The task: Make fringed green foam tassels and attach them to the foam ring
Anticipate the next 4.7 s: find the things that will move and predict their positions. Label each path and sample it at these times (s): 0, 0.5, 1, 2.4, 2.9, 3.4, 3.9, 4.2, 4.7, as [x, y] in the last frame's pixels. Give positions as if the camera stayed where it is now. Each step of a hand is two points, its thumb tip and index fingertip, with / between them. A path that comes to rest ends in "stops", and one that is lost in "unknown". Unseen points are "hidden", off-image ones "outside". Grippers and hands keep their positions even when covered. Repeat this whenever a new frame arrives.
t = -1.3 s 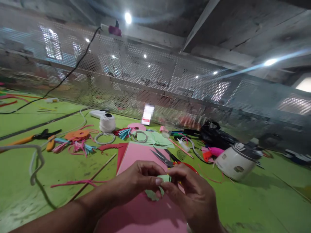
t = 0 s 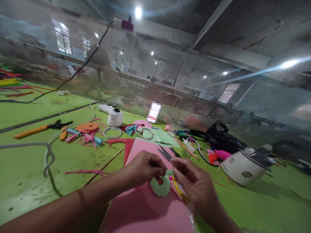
light green foam strip: [169, 173] [165, 165] [164, 162] [150, 134] [150, 135] [151, 139] stops
scissors with yellow and red handles: [173, 162] [173, 162] [173, 162] [187, 154] [169, 165] [168, 167] stops
left hand: [169, 173]/[167, 174] [171, 167]/[166, 168] [168, 162]/[163, 166] [147, 131]/[143, 130] [150, 134]/[147, 133] [153, 138]/[146, 138] stops
right hand: [173, 170]/[170, 161] [170, 167]/[173, 177] [165, 166]/[166, 175] [187, 167]/[186, 150] [168, 178]/[164, 163] [167, 182]/[164, 166] [164, 177]/[163, 166] stops

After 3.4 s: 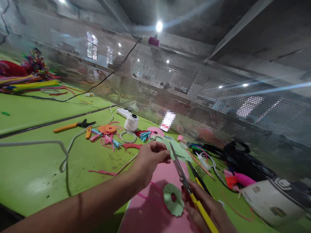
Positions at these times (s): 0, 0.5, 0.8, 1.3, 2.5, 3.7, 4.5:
right hand: [184, 201]/[180, 182] [185, 197]/[180, 182] [185, 197]/[179, 182] [183, 198]/[179, 182] [182, 199]/[180, 183] [182, 201]/[181, 185] [181, 201]/[177, 188]

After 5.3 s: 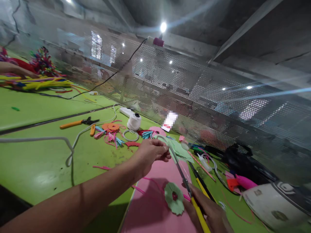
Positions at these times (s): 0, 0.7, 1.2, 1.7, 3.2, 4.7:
light green foam strip: [173, 154] [172, 154] [173, 156] [173, 154] [177, 159] [186, 182]
left hand: [169, 149]/[168, 149] [168, 148]/[167, 149] [170, 149]/[167, 150] [171, 148]/[168, 151] [174, 150]/[170, 149] [188, 174]/[185, 181]
right hand: [183, 199]/[182, 182] [184, 199]/[180, 184] [187, 199]/[182, 188] [184, 199]/[180, 183] [194, 189]/[189, 180] [189, 185]/[186, 196]

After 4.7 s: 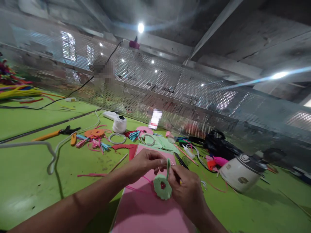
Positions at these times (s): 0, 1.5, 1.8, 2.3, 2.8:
light green foam strip: [168, 169] [163, 175] [163, 174] [162, 172] [161, 170]
scissors with yellow and red handles: hidden [186, 180] [186, 180] [186, 180] [175, 177]
left hand: [168, 162]/[167, 169] [166, 166]/[161, 169] [167, 164]/[164, 168] [165, 163]/[161, 166] [163, 161]/[159, 163]
right hand: [171, 171]/[169, 181] [163, 171]/[165, 185] [163, 173]/[164, 186] [170, 170]/[168, 175] [178, 180]/[175, 173]

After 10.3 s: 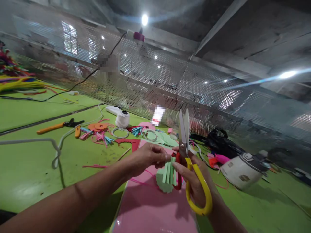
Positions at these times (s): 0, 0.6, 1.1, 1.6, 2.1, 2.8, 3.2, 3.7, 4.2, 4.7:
scissors with yellow and red handles: [185, 152] [188, 155] [186, 159] [184, 164] [189, 162] [191, 157] [188, 165] [189, 159] [188, 157] [187, 157]
left hand: [173, 157]/[167, 162] [172, 162]/[171, 165] [175, 160]/[174, 162] [179, 166]/[172, 168] [179, 164]/[171, 165] [174, 161]/[170, 155] [176, 163]/[174, 157] [178, 163]/[175, 159] [176, 165]/[174, 160] [173, 163]/[168, 164]
right hand: [175, 161]/[175, 149] [179, 165]/[180, 147] [175, 167]/[175, 154] [176, 172]/[175, 155] [175, 170]/[177, 154] [179, 165]/[178, 150] [177, 170]/[176, 156] [178, 165]/[177, 152] stops

